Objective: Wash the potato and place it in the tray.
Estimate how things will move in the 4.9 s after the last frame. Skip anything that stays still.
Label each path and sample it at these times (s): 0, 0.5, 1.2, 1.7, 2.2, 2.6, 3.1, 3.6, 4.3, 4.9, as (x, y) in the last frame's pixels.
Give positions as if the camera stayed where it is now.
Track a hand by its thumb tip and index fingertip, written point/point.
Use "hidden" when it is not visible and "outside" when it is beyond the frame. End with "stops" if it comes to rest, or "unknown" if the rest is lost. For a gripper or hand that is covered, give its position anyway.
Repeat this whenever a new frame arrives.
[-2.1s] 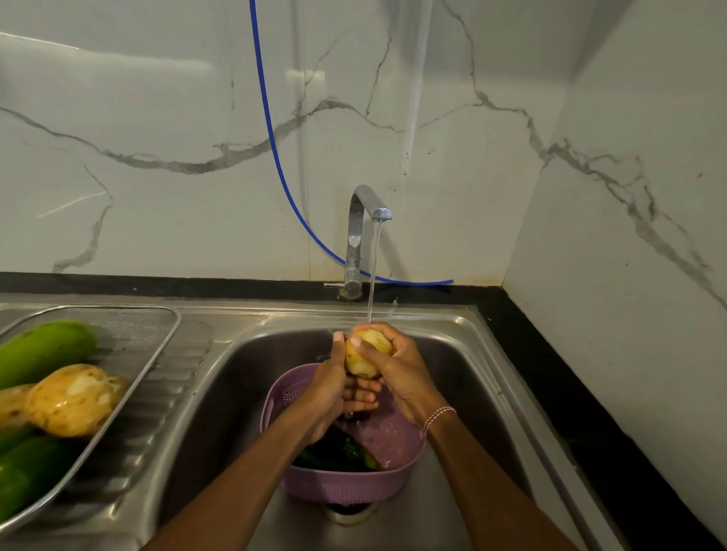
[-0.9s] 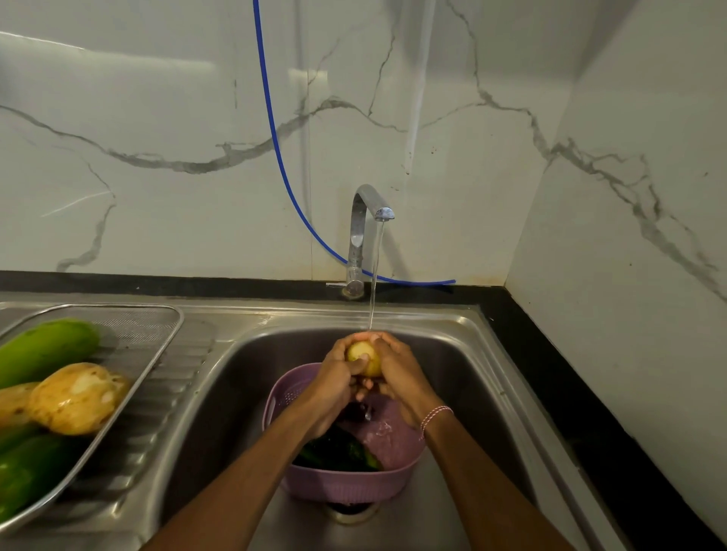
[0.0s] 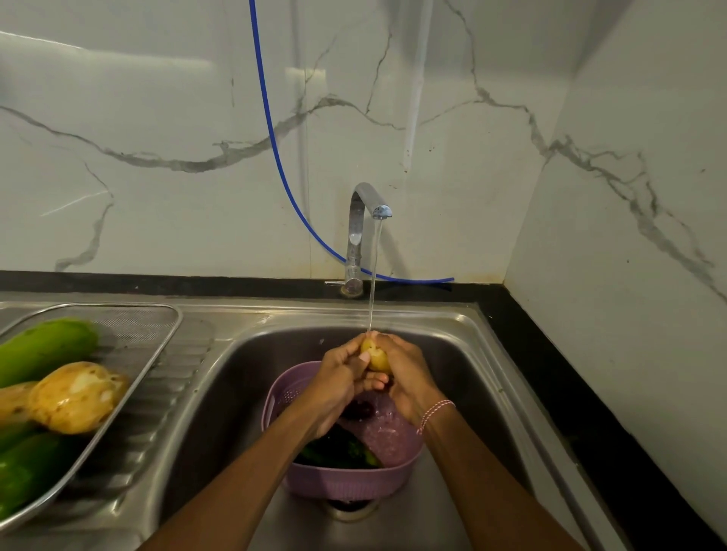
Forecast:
small yellow potato: (375, 356) (375, 353) (372, 353) (362, 359) (361, 363) (368, 361) (368, 361) (367, 369) (370, 404) (367, 307)
left hand: (369, 354)/(383, 336) (364, 349)/(374, 332) (366, 346)/(374, 330) (348, 336)/(362, 370) (346, 346)/(363, 378) (351, 349)/(370, 377) (350, 353)/(366, 358) (358, 352)/(358, 347) (343, 395)/(352, 405) (344, 333)/(345, 320)
right hand: (371, 338)/(364, 339) (362, 342)/(358, 338) (373, 328)/(363, 348) (355, 328)/(357, 330) (359, 340)/(344, 334) (368, 335)/(353, 334) (371, 337)/(359, 332) (367, 339)/(355, 344) (353, 420)/(364, 380) (350, 324)/(369, 285)

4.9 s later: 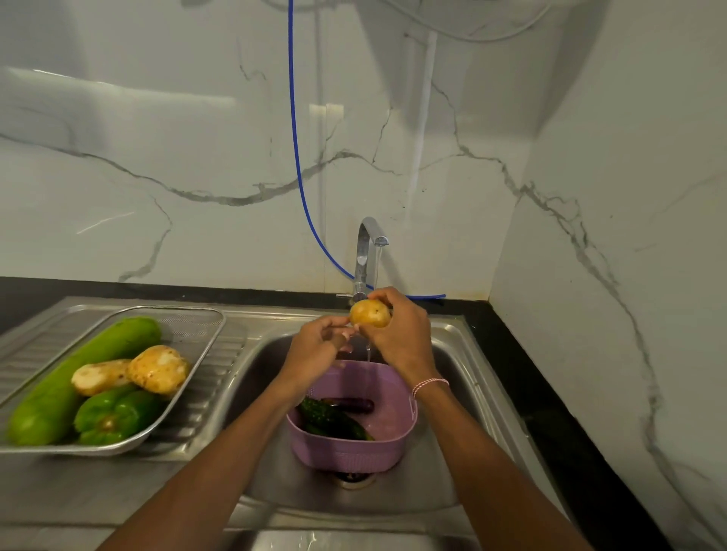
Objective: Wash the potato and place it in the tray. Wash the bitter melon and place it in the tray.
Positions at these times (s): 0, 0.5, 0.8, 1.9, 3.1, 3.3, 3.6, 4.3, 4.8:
small yellow potato: (369, 314) (328, 329) (219, 302) (146, 343) (160, 349) stops
bumpy dark green bitter melon: (331, 417) (331, 417) (331, 417) (331, 417) (331, 417) (340, 420) (341, 416) (370, 368) (357, 368)
left hand: (351, 331)/(352, 322) (325, 343)/(323, 325) (190, 290)/(201, 286) (124, 334)/(124, 351) (328, 402)/(332, 392) (313, 408)/(317, 394) (317, 402)/(322, 388) (365, 337)/(358, 316) (370, 346)/(367, 348)
right hand: (356, 325)/(371, 296) (317, 341)/(320, 316) (206, 280)/(218, 288) (151, 339)/(147, 339) (356, 405)/(352, 406) (351, 437)/(353, 422) (353, 433)/(349, 412) (356, 327)/(351, 335) (362, 324)/(357, 329)

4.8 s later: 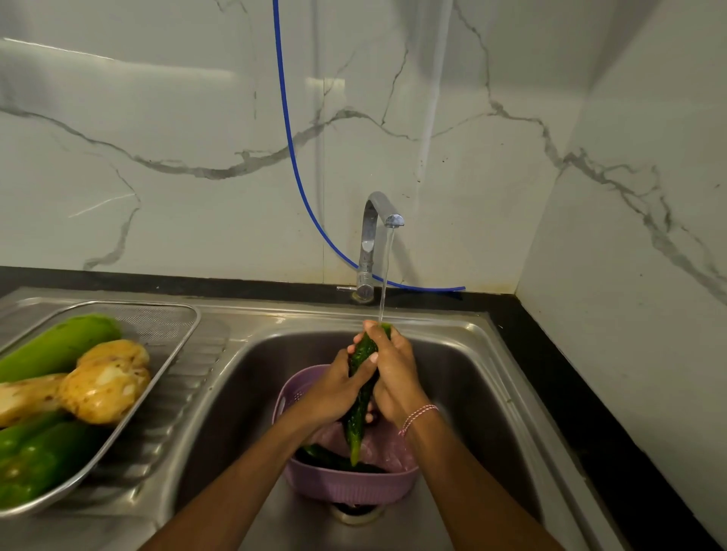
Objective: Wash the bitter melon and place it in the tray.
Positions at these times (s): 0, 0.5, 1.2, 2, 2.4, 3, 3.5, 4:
bumpy dark green bitter melon: (362, 386) (353, 381) (366, 401) (354, 368) (354, 376) (351, 376) (347, 382) (353, 388)
left hand: (378, 354)/(374, 354) (361, 342)/(370, 365) (377, 368)/(376, 361) (354, 352)/(351, 348) (379, 356)/(361, 349) (362, 352)/(356, 351) (367, 348)/(368, 376) (364, 348)/(373, 382)
right hand: (367, 325)/(361, 330) (367, 331)/(363, 322) (386, 327)/(367, 346) (352, 340)/(355, 332) (386, 333)/(373, 338) (381, 322)/(365, 330) (380, 326)/(361, 342) (365, 326)/(364, 337)

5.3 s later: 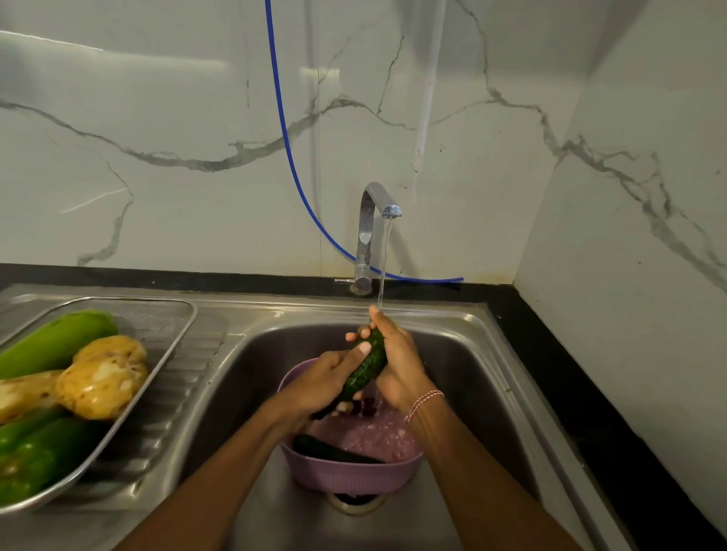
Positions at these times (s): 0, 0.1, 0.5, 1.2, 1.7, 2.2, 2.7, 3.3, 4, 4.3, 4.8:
bumpy dark green bitter melon: (359, 374) (354, 366) (354, 369) (372, 357) (364, 342) (366, 348) (367, 357) (371, 364) (362, 341) (371, 357) (382, 348)
left hand: (369, 342)/(371, 375) (358, 328)/(375, 364) (352, 329)/(371, 380) (383, 362)/(375, 359) (358, 349)/(369, 359) (353, 347)/(364, 368) (350, 357)/(366, 372) (359, 353)/(364, 387) (343, 328)/(363, 348) (355, 345)/(373, 367) (356, 350)/(354, 356)
right hand: (366, 309)/(364, 319) (356, 312)/(357, 320) (371, 318)/(357, 332) (397, 313)/(385, 327) (350, 326)/(366, 313) (353, 324)/(356, 321) (379, 307)/(364, 333) (381, 310)/(370, 338) (352, 326)/(374, 302) (406, 314)/(380, 331) (385, 309)/(396, 305)

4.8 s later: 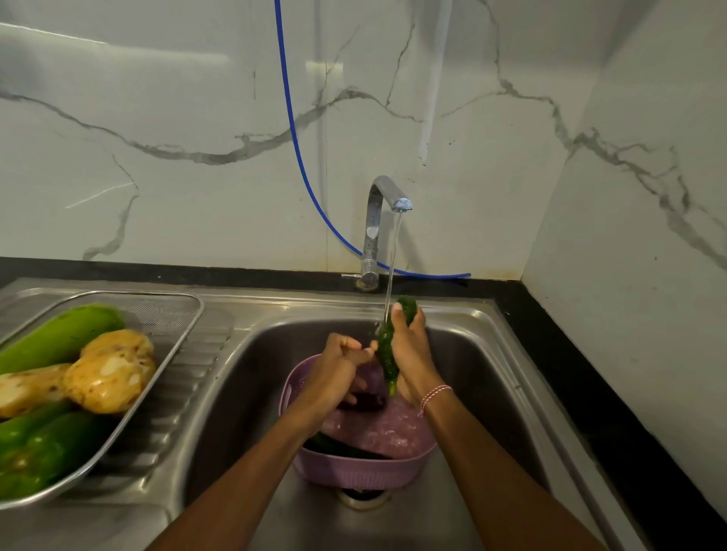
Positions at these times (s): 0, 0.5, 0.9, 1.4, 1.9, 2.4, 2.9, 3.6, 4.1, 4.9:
bumpy dark green bitter melon: (390, 344) (366, 355) (367, 344) (370, 352) (383, 381) (369, 381) (366, 384) (350, 383) (345, 374) (349, 370)
left hand: (363, 345)/(361, 351) (356, 367)/(355, 323) (385, 352)/(373, 359) (384, 349)/(390, 356) (381, 364)/(396, 389) (368, 354)/(384, 390) (368, 409)/(374, 405) (362, 422)/(362, 387) (373, 376)/(368, 370) (374, 340)/(371, 355)
right hand: (393, 304)/(403, 301) (362, 359)/(347, 334) (358, 325)/(369, 311) (370, 306)/(367, 317) (398, 309)/(378, 340) (408, 307)/(370, 334) (375, 319)/(369, 343) (391, 312)/(364, 328) (367, 314)/(354, 328) (367, 315)/(350, 322)

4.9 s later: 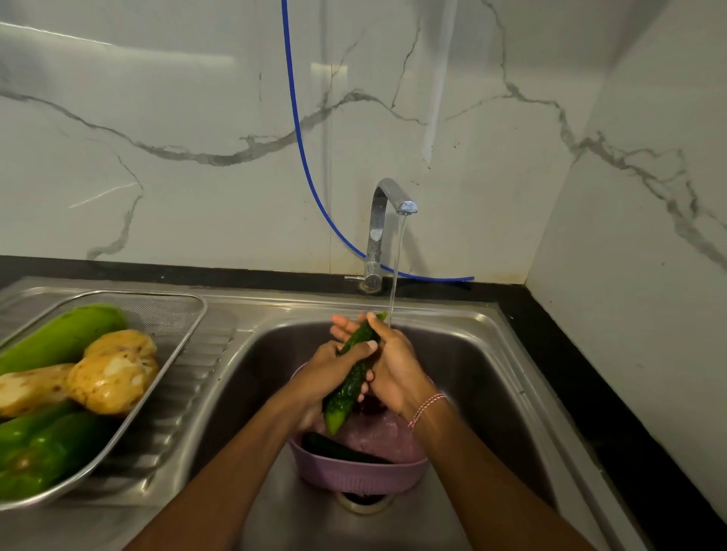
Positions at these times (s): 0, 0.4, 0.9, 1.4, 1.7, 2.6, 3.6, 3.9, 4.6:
bumpy dark green bitter melon: (352, 373) (356, 378) (342, 379) (351, 386) (372, 373) (371, 368) (371, 296) (383, 276) (374, 299)
left hand: (377, 343)/(374, 358) (353, 341)/(375, 371) (374, 366)/(367, 376) (360, 340)/(378, 382) (389, 383)/(393, 377) (348, 402)/(353, 378) (353, 333)/(354, 316) (351, 328)/(354, 311) (350, 326)/(349, 310)
right hand: (370, 318)/(353, 325) (388, 318)/(369, 325) (401, 314)/(373, 327) (368, 321)/(358, 341) (392, 319)/(377, 331) (370, 372)/(370, 341) (359, 296)/(375, 248) (371, 278)/(389, 226) (362, 307)/(378, 249)

